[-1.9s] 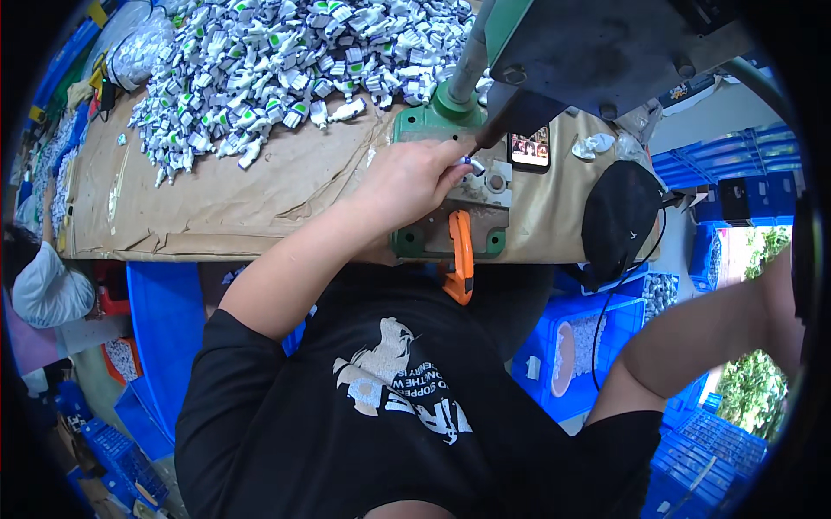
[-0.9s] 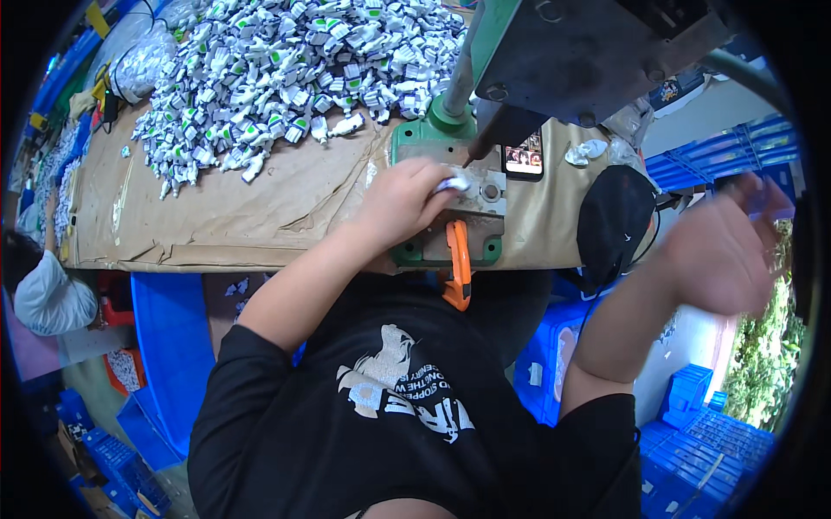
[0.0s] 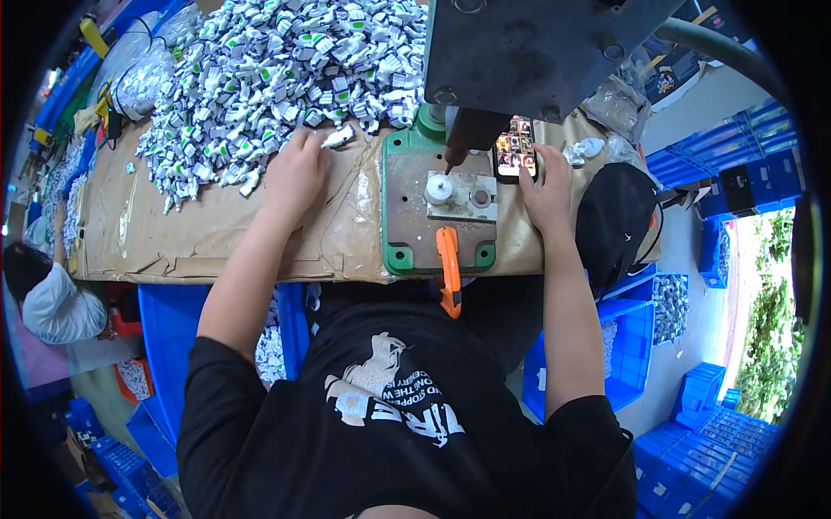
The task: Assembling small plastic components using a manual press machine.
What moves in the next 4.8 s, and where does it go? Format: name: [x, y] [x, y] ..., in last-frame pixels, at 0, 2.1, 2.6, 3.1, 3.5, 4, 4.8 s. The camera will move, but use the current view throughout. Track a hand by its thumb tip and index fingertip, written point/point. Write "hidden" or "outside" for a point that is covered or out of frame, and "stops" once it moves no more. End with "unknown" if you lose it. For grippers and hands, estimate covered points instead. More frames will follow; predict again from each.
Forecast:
small white toy figure: hidden [457, 180] [455, 181] [451, 183] [334, 272] hidden hidden
small white toy figure: [338, 136] [338, 136] [338, 136] [338, 136] [338, 136] [338, 136] [333, 160]
left hand: [323, 153]/[321, 144] [452, 188]/[441, 183] [448, 189]/[433, 186] [459, 195]/[446, 177] [332, 272]/[339, 258] [296, 290]/[292, 273] [339, 159]/[329, 159]

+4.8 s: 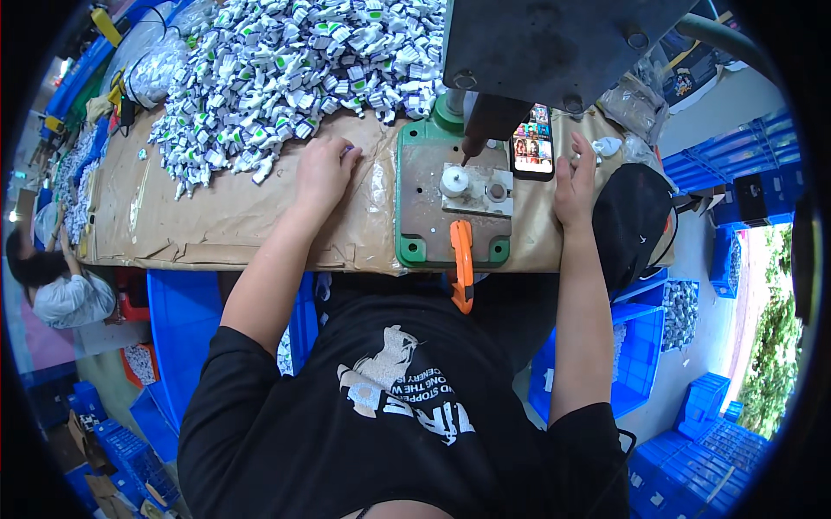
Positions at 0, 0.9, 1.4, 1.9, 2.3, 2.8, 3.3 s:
small white toy figure: [348, 148] [466, 173] [464, 171] [463, 172] [298, 287] hidden hidden
left hand: [354, 148]/[344, 148] [468, 179]/[450, 176] [465, 179]/[451, 176] [457, 182]/[445, 175] [303, 292]/[302, 280] [254, 203]/[244, 195] [272, 179]/[261, 173]

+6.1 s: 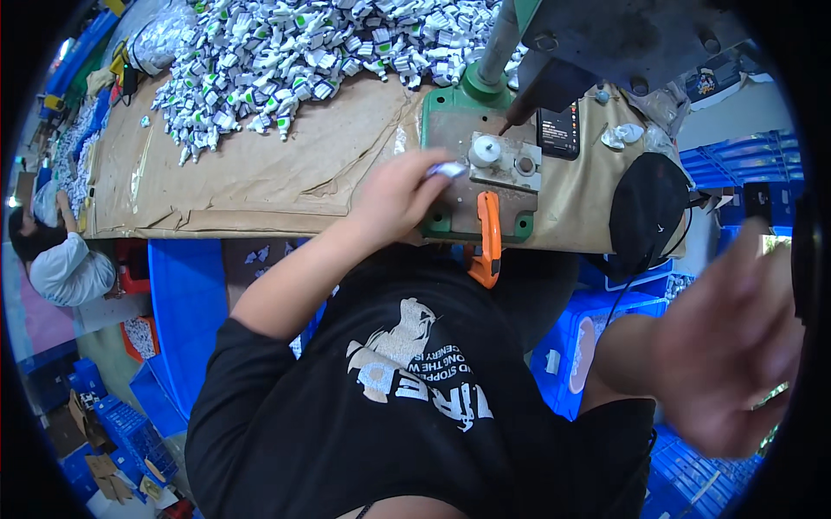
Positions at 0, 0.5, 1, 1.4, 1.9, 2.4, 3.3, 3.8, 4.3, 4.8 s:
small white toy figure: [283, 123] [283, 123] [283, 123] [278, 142] [321, 131] [321, 131] [321, 131] [321, 131] [379, 187] [391, 141]
left hand: [441, 178]/[447, 163] [286, 280]/[282, 273] [302, 128]/[272, 112] [282, 145]/[271, 138] [326, 142]/[323, 123] outside [315, 135]/[309, 119] [318, 149]/[311, 149] [362, 197]/[358, 181] [389, 161]/[379, 145]

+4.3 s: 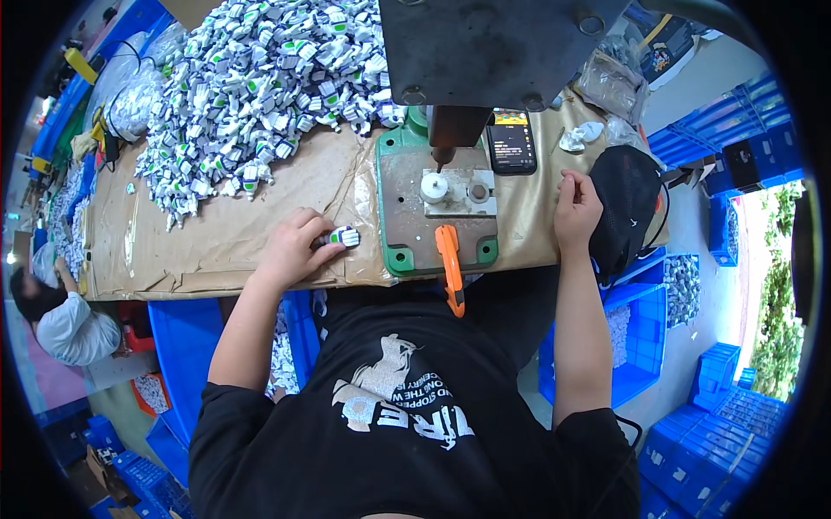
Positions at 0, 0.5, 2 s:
small white toy figure: [340, 237] [347, 192] [442, 184]
left hand: [336, 245]/[330, 230] [356, 206]/[345, 192] [452, 183]/[435, 181]

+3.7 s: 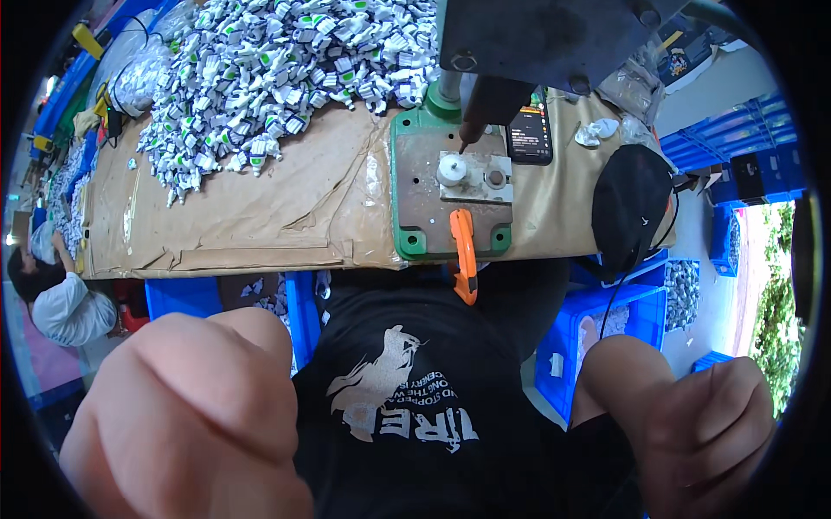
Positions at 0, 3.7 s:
left hand: [400, 507]/[398, 491] [417, 217]/[422, 198]

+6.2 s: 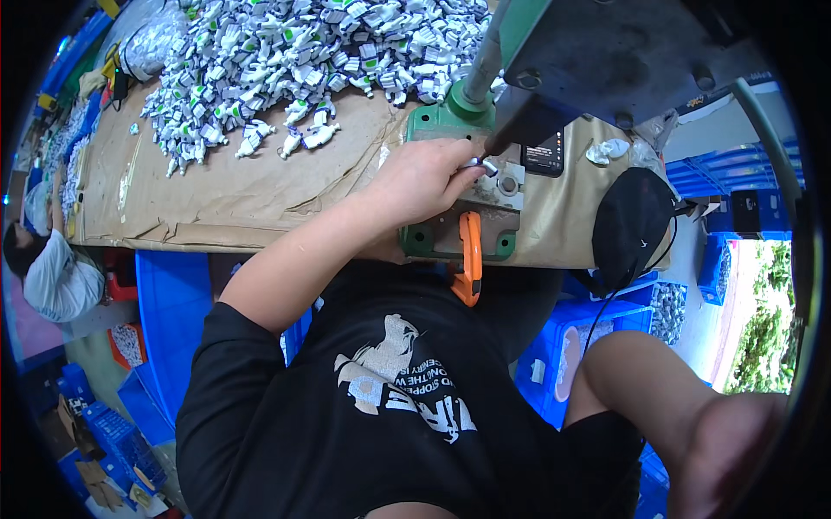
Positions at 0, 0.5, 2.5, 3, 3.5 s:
small white toy figure: [483, 165] [449, 185] hidden hidden hidden
small white toy figure: [291, 141] [291, 141] [488, 171] [484, 171] [412, 238]
left hand: [479, 178]/[469, 166] [441, 194]/[439, 181] [482, 165]/[469, 160] [477, 167]/[465, 160] [392, 231]/[403, 214]

